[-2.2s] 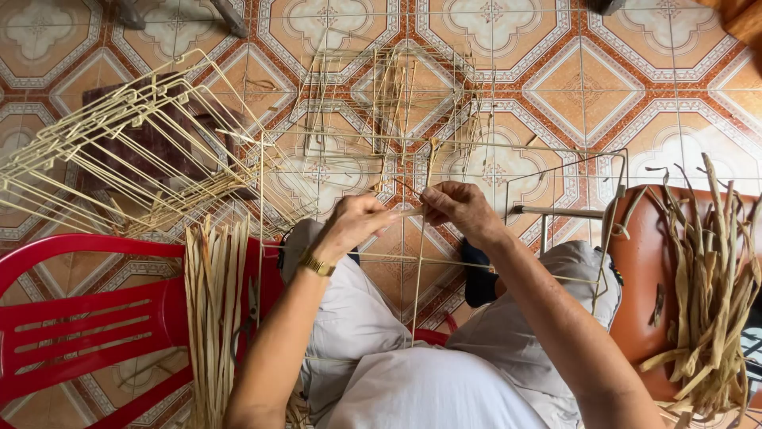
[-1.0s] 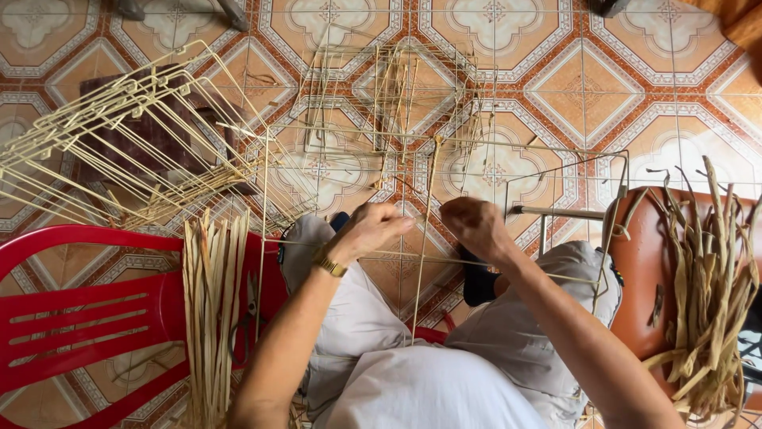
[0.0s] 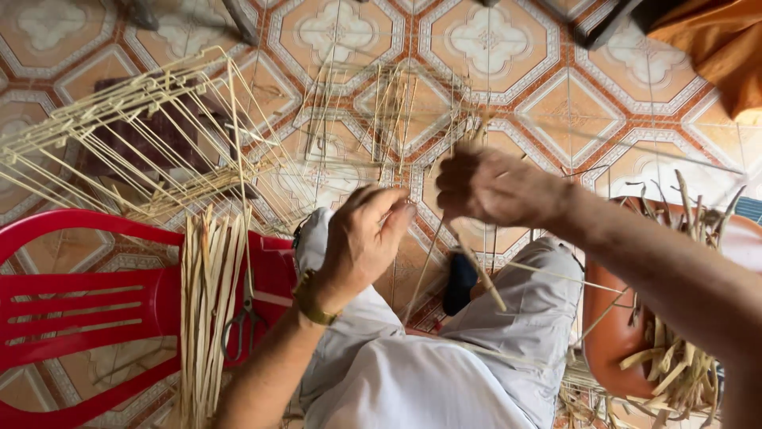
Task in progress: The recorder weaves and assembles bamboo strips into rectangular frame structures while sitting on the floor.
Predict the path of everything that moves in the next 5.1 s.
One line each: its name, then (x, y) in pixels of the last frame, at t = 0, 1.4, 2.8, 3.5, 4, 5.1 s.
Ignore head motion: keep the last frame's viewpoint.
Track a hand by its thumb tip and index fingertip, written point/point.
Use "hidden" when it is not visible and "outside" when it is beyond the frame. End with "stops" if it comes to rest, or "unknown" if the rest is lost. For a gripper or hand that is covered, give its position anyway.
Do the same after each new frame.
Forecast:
rectangular wire frame: (438, 232) (441, 188) (447, 195) stops
short dried fiber strip: (479, 268) (456, 147) (463, 205) (454, 200) (456, 203) (442, 183)
left hand: (409, 209)/(403, 192) (469, 176)/(462, 182) (467, 191)/(463, 195) (446, 200)/(445, 190) (447, 185)/(438, 196) (433, 185)/(430, 169)
right hand: (445, 206)/(463, 207) (470, 207)/(483, 210) (469, 215)/(471, 204) (457, 201)/(472, 216) (460, 210)/(457, 201) (454, 209)/(453, 205)

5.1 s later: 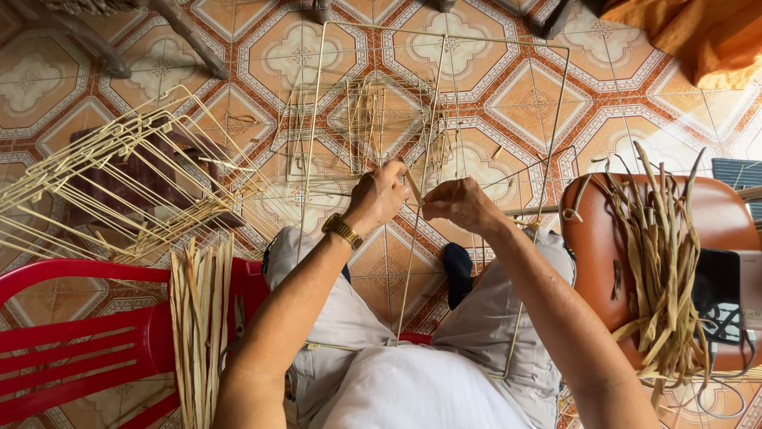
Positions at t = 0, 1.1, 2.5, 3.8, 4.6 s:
short dried fiber strip: (413, 187) (423, 200) (412, 204) (408, 203) (404, 207)
left hand: (405, 190)/(401, 175) (413, 200)/(403, 213) (404, 187)/(406, 190) (403, 211)/(407, 198) (400, 204)/(389, 211)
right hand: (426, 212)/(426, 208) (432, 199)/(427, 198) (428, 208)/(430, 198) (410, 209)/(415, 206) (404, 210)/(415, 209)

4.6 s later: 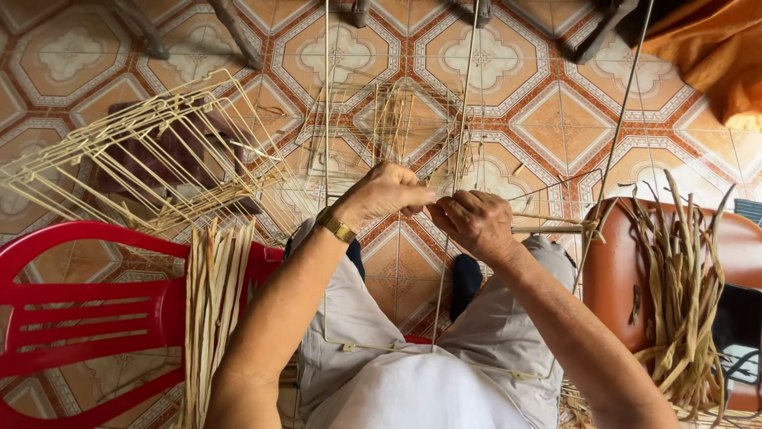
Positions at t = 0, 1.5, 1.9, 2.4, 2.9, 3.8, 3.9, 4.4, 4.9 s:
rectangular wire frame: (454, 191) (451, 186) (452, 182) (455, 210) (459, 208) stops
short dried fiber strip: (431, 203) (450, 188) (445, 185) (436, 203) hidden hidden hidden hidden hidden
long dried fiber strip: hidden (202, 271) (206, 262) (321, 234) (324, 210) (340, 209) (330, 202) (410, 294) (444, 231)
left hand: (428, 199)/(416, 205) (202, 286)/(202, 288) (198, 273)/(198, 270) (302, 235)/(304, 235) (370, 202)/(359, 204) (427, 218)/(425, 224) (423, 213)/(423, 212) (424, 237)/(425, 237) (438, 201)/(442, 192)
right hand: (431, 206)/(442, 206) (456, 198)/(455, 198) (454, 198)/(454, 195) (446, 213)/(439, 209) (444, 214)/(438, 217) (437, 215)/(437, 215) (436, 217)/(440, 214) stops

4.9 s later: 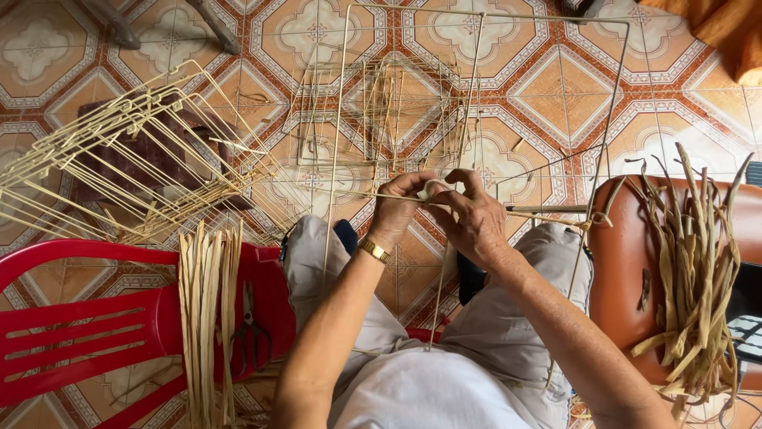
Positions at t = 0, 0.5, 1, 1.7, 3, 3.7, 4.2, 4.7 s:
long dried fiber strip: (438, 220) (466, 116) (413, 103) (411, 120) (452, 317) (383, 106) (399, 118) (445, 261)
left hand: (430, 189)/(434, 180) (397, 209)/(394, 199) (425, 176)/(413, 190) (421, 196)/(423, 197) (399, 230)/(404, 229) (406, 176)/(389, 151) (387, 173)/(389, 179) (371, 207)/(382, 200)
right hand: (427, 209)/(435, 200) (429, 205)/(431, 202) (427, 211)/(430, 203) (434, 206)/(434, 200) (420, 209)/(424, 208) (413, 205)/(431, 208) (419, 207)/(423, 205) (403, 206)/(430, 210)

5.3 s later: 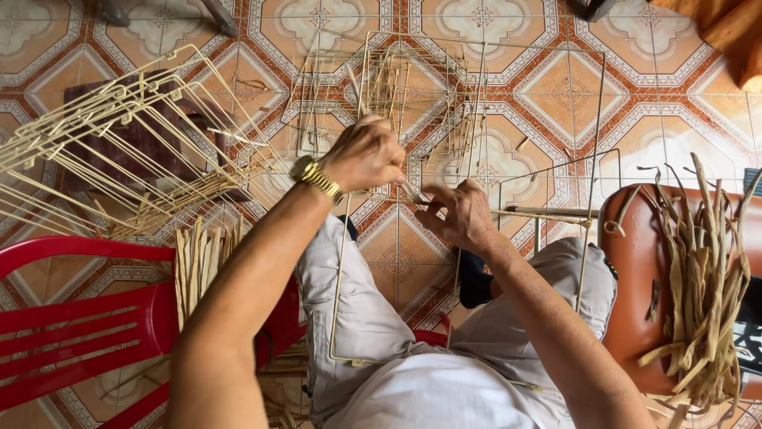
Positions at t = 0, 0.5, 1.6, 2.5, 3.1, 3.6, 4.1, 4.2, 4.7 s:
rectangular wire frame: (464, 205) (466, 204) (467, 198) (469, 197) (464, 201) (472, 197) stops
long dried fiber strip: (371, 125) (316, 243) (375, 202) (402, 188) (310, 227) (361, 227) (383, 92) (371, 90) (401, 250)
left hand: (402, 184)/(382, 179) (360, 239)/(353, 252) (359, 174)/(366, 169) (403, 187)/(387, 192) (354, 226)/(350, 241) (375, 180)/(391, 157) (390, 154)/(390, 139) (384, 150)/(388, 158) (381, 226)/(382, 228)
right hand: (418, 211)/(424, 198) (408, 211)/(418, 206) (413, 206)/(411, 196) (402, 201)/(416, 200) (400, 200)/(404, 198) (394, 190)/(417, 199) (398, 195)/(401, 181) (405, 195)/(405, 181) (391, 194)/(407, 194)

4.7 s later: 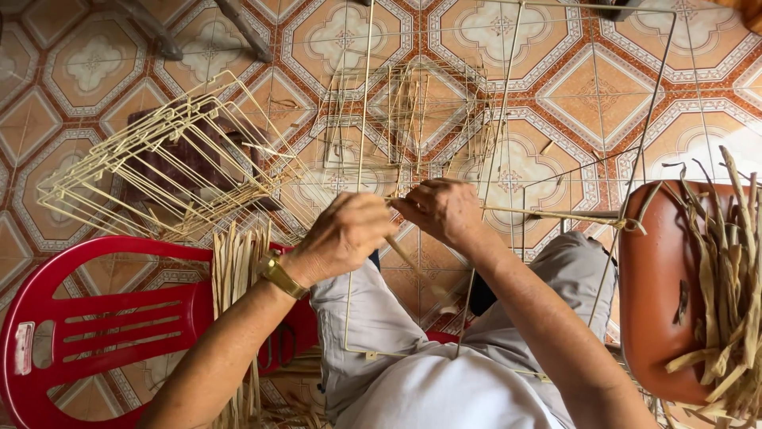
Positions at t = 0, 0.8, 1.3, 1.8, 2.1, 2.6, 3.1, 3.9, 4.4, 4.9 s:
long dried fiber strip: (407, 260) (350, 136) (376, 220) (412, 120) (415, 113) (403, 170) (405, 163) (354, 147) (372, 248) (395, 135)
left hand: (385, 236)/(386, 238) (383, 184)/(378, 195) (372, 221)/(369, 211) (384, 167)/(380, 154) (385, 161)/(378, 142) (408, 173)/(388, 176) (407, 167)/(386, 195) (378, 196)/(379, 198) (349, 212)/(345, 201) (357, 171)/(360, 154)
right hand: (398, 205)/(414, 205) (402, 210)/(405, 196) (393, 196)/(416, 203) (402, 189)/(401, 199) (426, 165)/(402, 189) (424, 169)/(400, 189) (418, 182)/(401, 195) (393, 196)/(394, 201) (382, 200)/(406, 207) (394, 196)/(390, 194)

